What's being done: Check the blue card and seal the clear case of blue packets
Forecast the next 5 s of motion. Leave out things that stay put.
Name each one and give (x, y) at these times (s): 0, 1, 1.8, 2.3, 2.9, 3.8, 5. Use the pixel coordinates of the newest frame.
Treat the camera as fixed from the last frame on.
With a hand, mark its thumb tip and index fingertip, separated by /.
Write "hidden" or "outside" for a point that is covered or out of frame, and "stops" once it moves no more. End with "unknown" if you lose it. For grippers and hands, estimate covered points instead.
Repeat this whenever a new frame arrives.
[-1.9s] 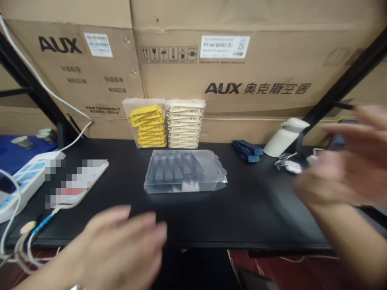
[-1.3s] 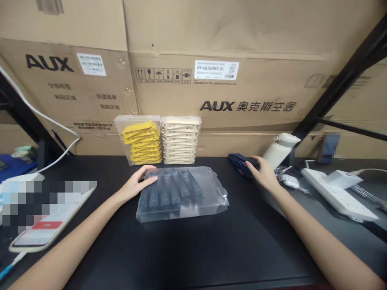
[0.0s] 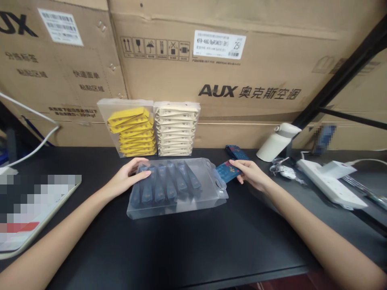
clear plastic case of blue packets: (175, 188) (191, 189) (187, 192) (183, 189) (180, 187) (176, 183) (176, 183)
dark blue packet: (227, 172) (214, 182) (203, 189) (192, 185) stops
dark blue packet: (238, 153) (238, 153) (238, 153) (238, 153) (236, 154) (229, 173) (222, 178)
left hand: (151, 172)/(149, 163) (157, 176)/(157, 168) (158, 177)/(157, 168) (156, 175)/(155, 166) (154, 172)/(152, 163) (151, 169)/(149, 161) (150, 169)/(149, 161)
right hand: (227, 161)/(227, 167) (219, 176)/(221, 181) (226, 158)/(212, 170) (225, 159)/(214, 166) (239, 161)/(240, 157) (229, 163)/(232, 168) (219, 172)/(223, 172)

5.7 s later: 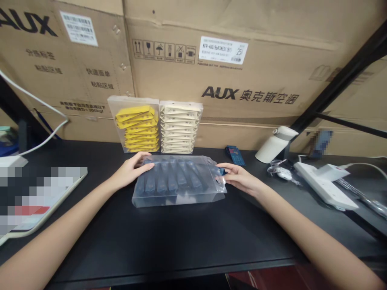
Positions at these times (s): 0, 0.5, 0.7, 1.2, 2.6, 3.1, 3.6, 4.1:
dark blue packet: (213, 172) (205, 173) (203, 173) (206, 175) (209, 175) (212, 175) (210, 178) (209, 177)
right hand: (221, 178)/(215, 166) (215, 180)/(217, 180) (214, 179)/(206, 170) (211, 178)/(203, 170) (217, 170)/(215, 169) (220, 182)/(228, 178) (223, 198)/(221, 183) (218, 191)/(212, 180)

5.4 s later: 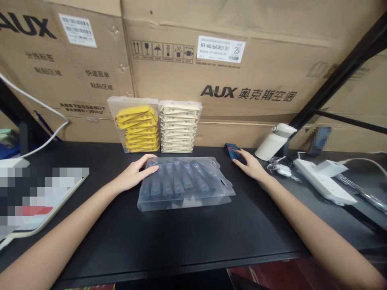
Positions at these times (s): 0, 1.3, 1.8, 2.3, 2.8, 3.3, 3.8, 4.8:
right hand: (233, 160)/(233, 151) (233, 159)/(232, 162) (230, 164)/(227, 159) (229, 165)/(227, 161) (228, 166)/(225, 162) stops

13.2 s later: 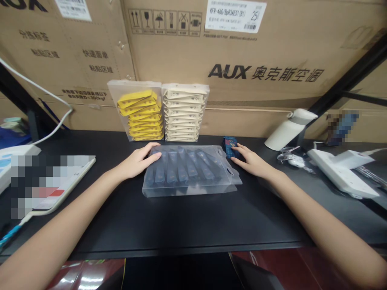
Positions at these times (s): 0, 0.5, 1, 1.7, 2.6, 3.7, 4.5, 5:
dark blue packet: (231, 147) (231, 146) (231, 147) (232, 147) (236, 147) (231, 157) stops
right hand: (232, 158)/(229, 148) (231, 158)/(229, 149) (231, 158)/(228, 148) (230, 158)/(229, 149) (234, 154)/(241, 141) (234, 153)/(234, 151) (232, 148)/(237, 151) (231, 160)/(231, 157)

